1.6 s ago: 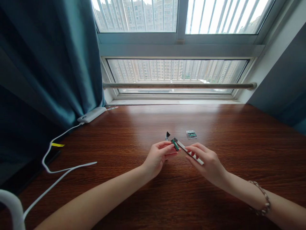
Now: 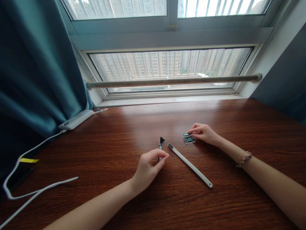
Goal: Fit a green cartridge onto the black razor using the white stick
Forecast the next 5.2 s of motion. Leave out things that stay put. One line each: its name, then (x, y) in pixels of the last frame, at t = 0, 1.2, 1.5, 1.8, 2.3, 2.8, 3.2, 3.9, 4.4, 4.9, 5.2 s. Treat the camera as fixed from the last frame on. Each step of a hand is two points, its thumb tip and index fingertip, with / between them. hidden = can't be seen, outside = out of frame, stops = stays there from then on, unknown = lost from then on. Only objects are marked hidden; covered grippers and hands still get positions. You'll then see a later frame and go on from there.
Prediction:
white toothbrush: (190, 165) (190, 165) (190, 165) (190, 165) (190, 173) (196, 152) (183, 181) (148, 180) (167, 166) (170, 172) (170, 173)
black and silver razor handle: (160, 149) (160, 149) (160, 149) (160, 149) (160, 153) (158, 148) (183, 170) (182, 205) (193, 162) stops
left hand: (166, 158)/(168, 158) (165, 157)/(167, 156) (165, 156)/(167, 156) (163, 151)/(160, 151) (162, 155)/(156, 158) (160, 152)/(159, 149) (179, 175)/(174, 168) (150, 157)/(160, 170) (170, 166)/(169, 174) (171, 171)/(166, 178) (171, 171)/(165, 177)
right hand: (192, 135)/(188, 133) (190, 134)/(191, 135) (191, 132)/(191, 135) (187, 138)/(188, 141) (188, 167)/(190, 166) (198, 156)/(193, 152) (183, 175)/(170, 179) (176, 208)/(170, 195) (191, 161)/(184, 154) (192, 160)/(184, 150) (194, 157)/(185, 150)

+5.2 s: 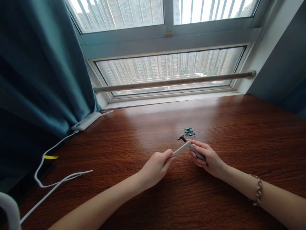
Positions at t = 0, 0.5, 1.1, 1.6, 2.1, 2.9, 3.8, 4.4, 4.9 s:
white toothbrush: (173, 155) (167, 146) (168, 145) (169, 147) (169, 146) (169, 149) (169, 150) (173, 153) (170, 150)
black and silver razor handle: (194, 150) (195, 148) (193, 144) (191, 144) (192, 145) (193, 148) (192, 149) (193, 145) (192, 146)
left hand: (174, 156)/(170, 163) (171, 149)/(169, 156) (168, 146)/(173, 155) (169, 147)/(174, 156) (169, 147)/(174, 155) (171, 151)/(170, 157) (172, 154)/(172, 159) stops

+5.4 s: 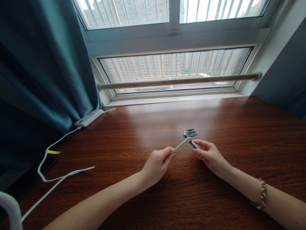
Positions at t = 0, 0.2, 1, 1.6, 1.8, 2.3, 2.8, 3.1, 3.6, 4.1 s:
white toothbrush: (174, 151) (172, 149) (168, 143) (172, 148) (172, 149) (170, 146) (175, 151) (175, 152) (171, 146) (169, 145)
left hand: (174, 155)/(175, 160) (173, 154)/(174, 159) (170, 148)/(173, 152) (173, 152)/(174, 157) (172, 153)/(173, 157) (170, 151)/(171, 153) (174, 154)/(173, 159) (174, 154)/(173, 159) (170, 149)/(173, 154) (170, 147)/(176, 153)
right hand: (193, 150)/(190, 143) (193, 150)/(189, 142) (193, 150)/(191, 139) (194, 148)/(191, 138) (193, 149)/(190, 138) (193, 150)/(190, 139) (194, 148)/(191, 138) (195, 148)/(190, 139) (195, 148)/(192, 142) (197, 146)/(195, 138)

